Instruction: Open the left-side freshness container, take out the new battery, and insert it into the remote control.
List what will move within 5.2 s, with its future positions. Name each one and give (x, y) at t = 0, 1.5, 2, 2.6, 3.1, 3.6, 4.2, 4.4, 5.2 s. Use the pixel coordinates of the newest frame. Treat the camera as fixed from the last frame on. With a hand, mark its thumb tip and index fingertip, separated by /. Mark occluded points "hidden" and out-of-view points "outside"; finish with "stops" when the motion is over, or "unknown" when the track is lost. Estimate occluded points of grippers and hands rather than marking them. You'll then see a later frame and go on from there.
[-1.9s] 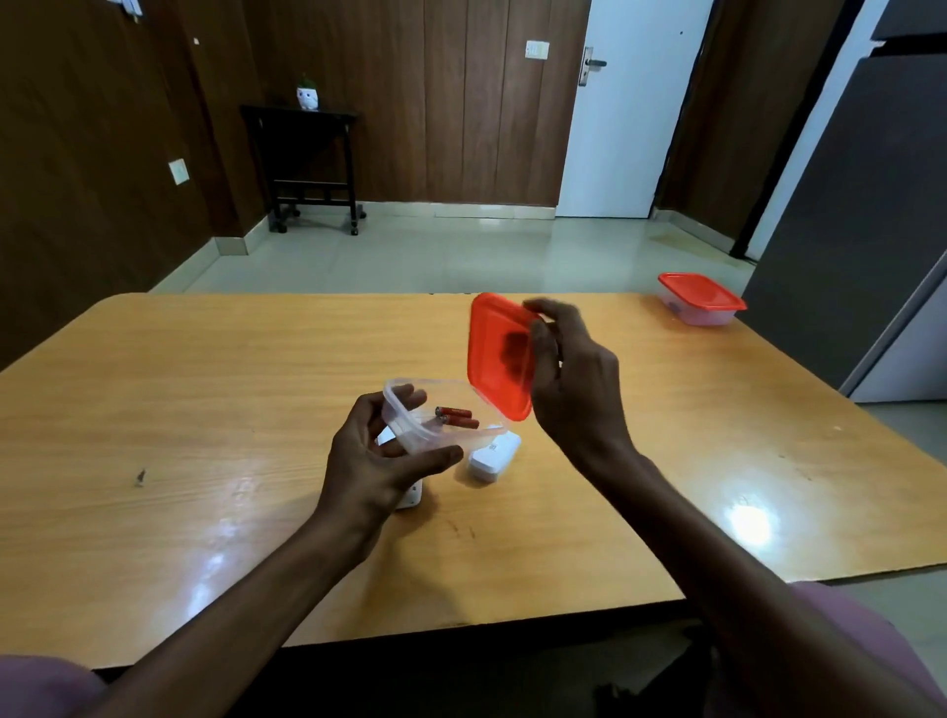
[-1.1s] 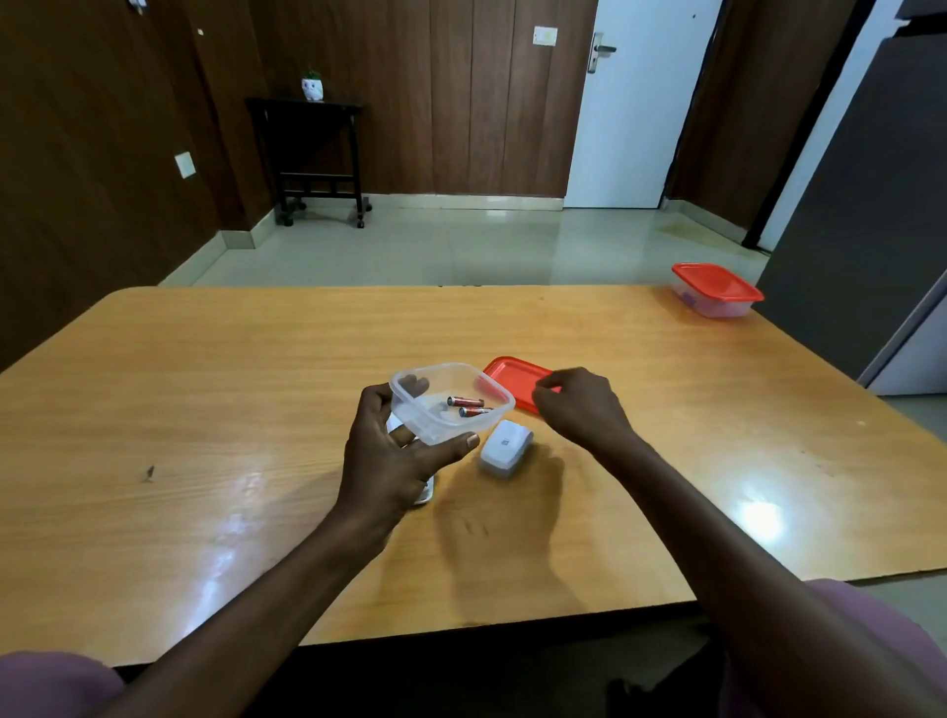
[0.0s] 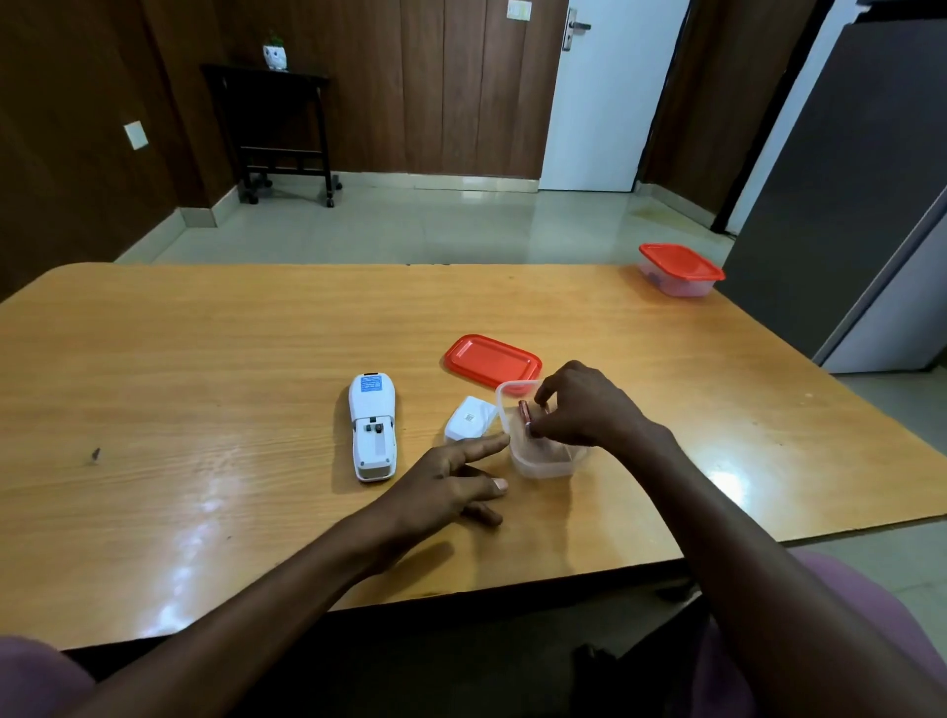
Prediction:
white remote control: (373, 426) (367, 426) (365, 428) (365, 429) (354, 428) stops
red battery: (525, 416) (408, 445) (412, 453) (412, 453) (412, 453) (412, 453) (412, 453) (412, 453) (401, 430)
red battery: hidden (550, 418) hidden hidden (381, 421) (371, 443) stops
left hand: (504, 484)/(511, 436) (379, 487)/(369, 391) stops
right hand: (530, 424)/(540, 409) (417, 430)/(426, 426) (549, 416)/(537, 408) (539, 407)/(534, 402) (384, 447)/(377, 406) (363, 457)/(367, 435) (382, 439)/(372, 437) (423, 427)/(397, 416) (403, 426)/(416, 425)

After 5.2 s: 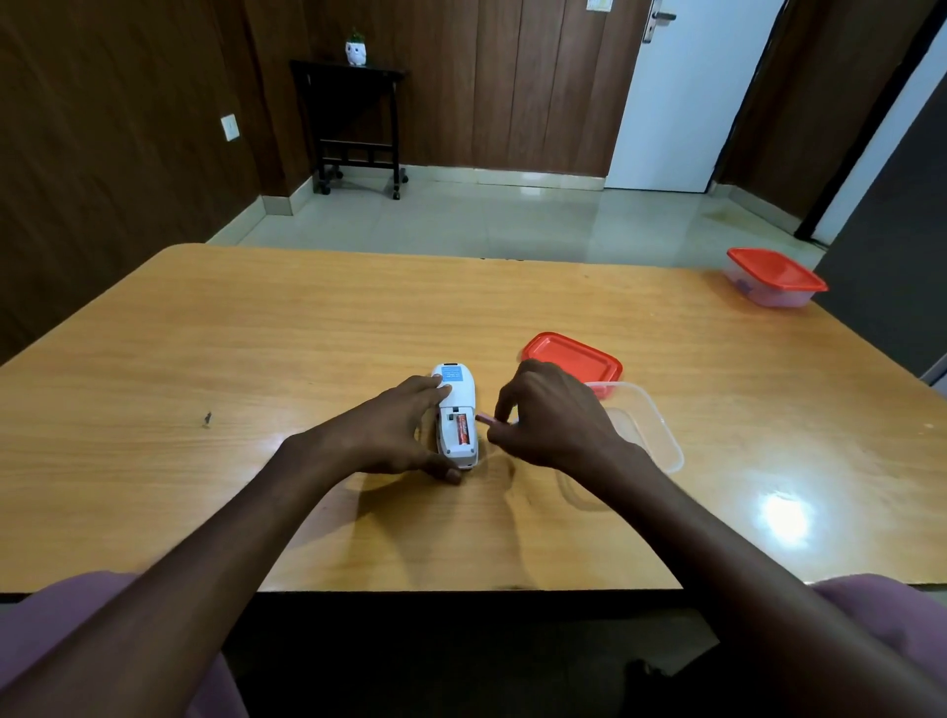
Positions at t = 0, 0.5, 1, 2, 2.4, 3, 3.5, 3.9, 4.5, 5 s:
white remote control: (456, 415) (456, 415) (454, 412) (456, 415) (458, 410) (461, 408) (493, 399) (518, 401) (502, 396) (486, 385)
white battery cover: (554, 418) (554, 418) (554, 418) (517, 426) (458, 436) (462, 436) (485, 436) (505, 441) (489, 433) hidden
red battery: (487, 420) (456, 420) (451, 430) (453, 429) hidden hidden hidden hidden hidden hidden
left hand: (462, 475)/(447, 380) (462, 476)/(450, 380) (463, 475)/(463, 381) (462, 476)/(445, 379) (437, 470)/(461, 403) (447, 419)/(450, 406) (476, 426)/(488, 377) (497, 427)/(510, 388) (494, 397)/(512, 394) (477, 388)/(473, 376)
right hand: (488, 417)/(499, 417) (460, 409)/(467, 399) (449, 408)/(442, 402) (506, 438)/(510, 401) (443, 459)/(445, 423) (455, 457)/(450, 424) (473, 478)/(485, 344) (493, 495)/(493, 371) (475, 483)/(492, 362) (459, 448)/(485, 359)

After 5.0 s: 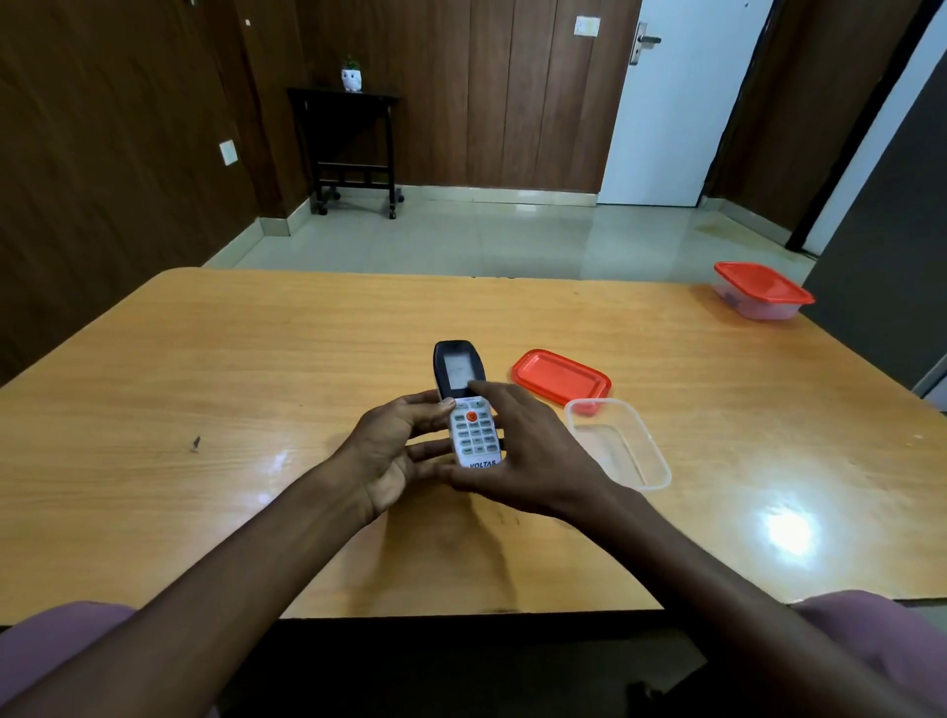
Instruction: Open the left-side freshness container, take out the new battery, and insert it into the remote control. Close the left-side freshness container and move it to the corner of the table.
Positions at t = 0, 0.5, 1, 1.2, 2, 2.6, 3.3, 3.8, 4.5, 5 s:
red plastic lid: (561, 379) (561, 379) (561, 379) (561, 379) (556, 347) (673, 377) (624, 453) (584, 463) (573, 472) (557, 472)
clear plastic container: (618, 444) (618, 444) (618, 444) (618, 444) (618, 444) (618, 444) (603, 453) (545, 487) (537, 509) hidden
white remote control: (468, 406) (495, 382) (493, 352) (498, 345) (504, 352) stops
left hand: (461, 408)/(458, 396) (449, 407)/(444, 393) (453, 433)/(448, 412) (452, 432)/(448, 413) (455, 432)/(446, 413) (503, 416)/(505, 391) (503, 446)/(508, 435) (491, 456)/(491, 444) (490, 468)/(485, 443) (481, 443)/(474, 426)
right hand: (443, 469)/(470, 380) (487, 406)/(507, 397) (488, 372)/(500, 366) (495, 364)/(503, 354) (546, 378)/(583, 356) (549, 384)/(533, 404) (617, 440)/(608, 423) (565, 446)/(562, 426) (564, 445)/(559, 434) (555, 457)/(549, 440)

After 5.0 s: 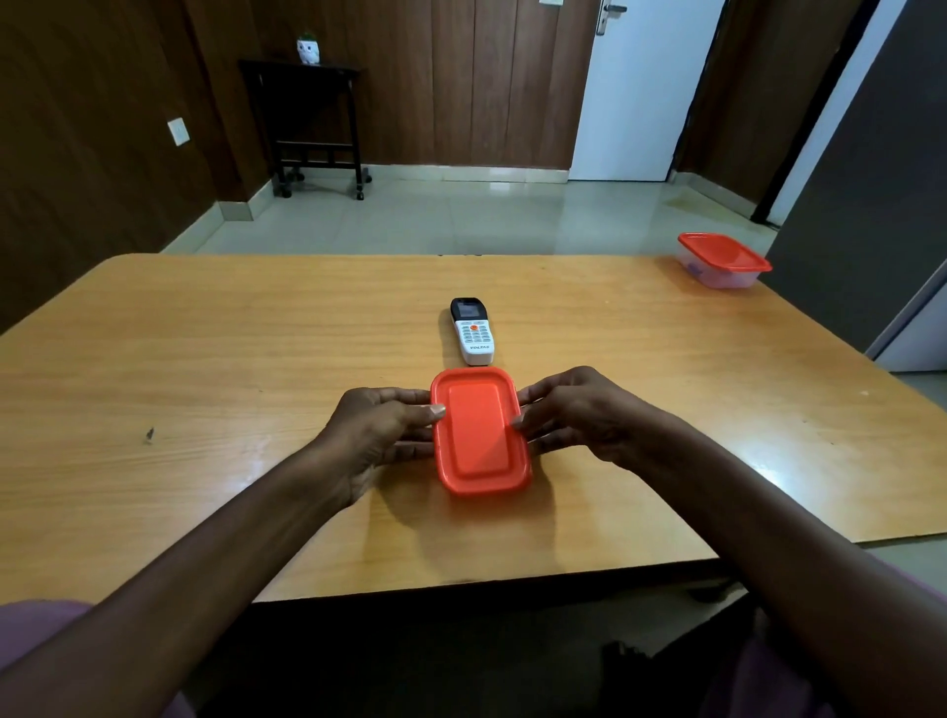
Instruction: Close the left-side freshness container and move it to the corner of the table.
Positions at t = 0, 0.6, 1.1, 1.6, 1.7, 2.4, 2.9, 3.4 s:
red plastic lid: (479, 429) (474, 439) (467, 448) (464, 397) (475, 395) (460, 405) (410, 395) (60, 448)
left hand: (445, 418)/(438, 402) (443, 406)/(432, 393) (446, 400)/(441, 389) (427, 412)/(410, 392) (432, 403)/(419, 381) (417, 387)/(405, 370) (380, 394)/(370, 374) (20, 441)/(44, 414)
right hand: (520, 429)/(514, 413) (498, 400)/(499, 391) (487, 380)/(490, 389) (517, 379)/(516, 379) (520, 369)/(522, 365) (486, 394)/(489, 382) (439, 403)/(450, 380) (136, 435)/(162, 403)

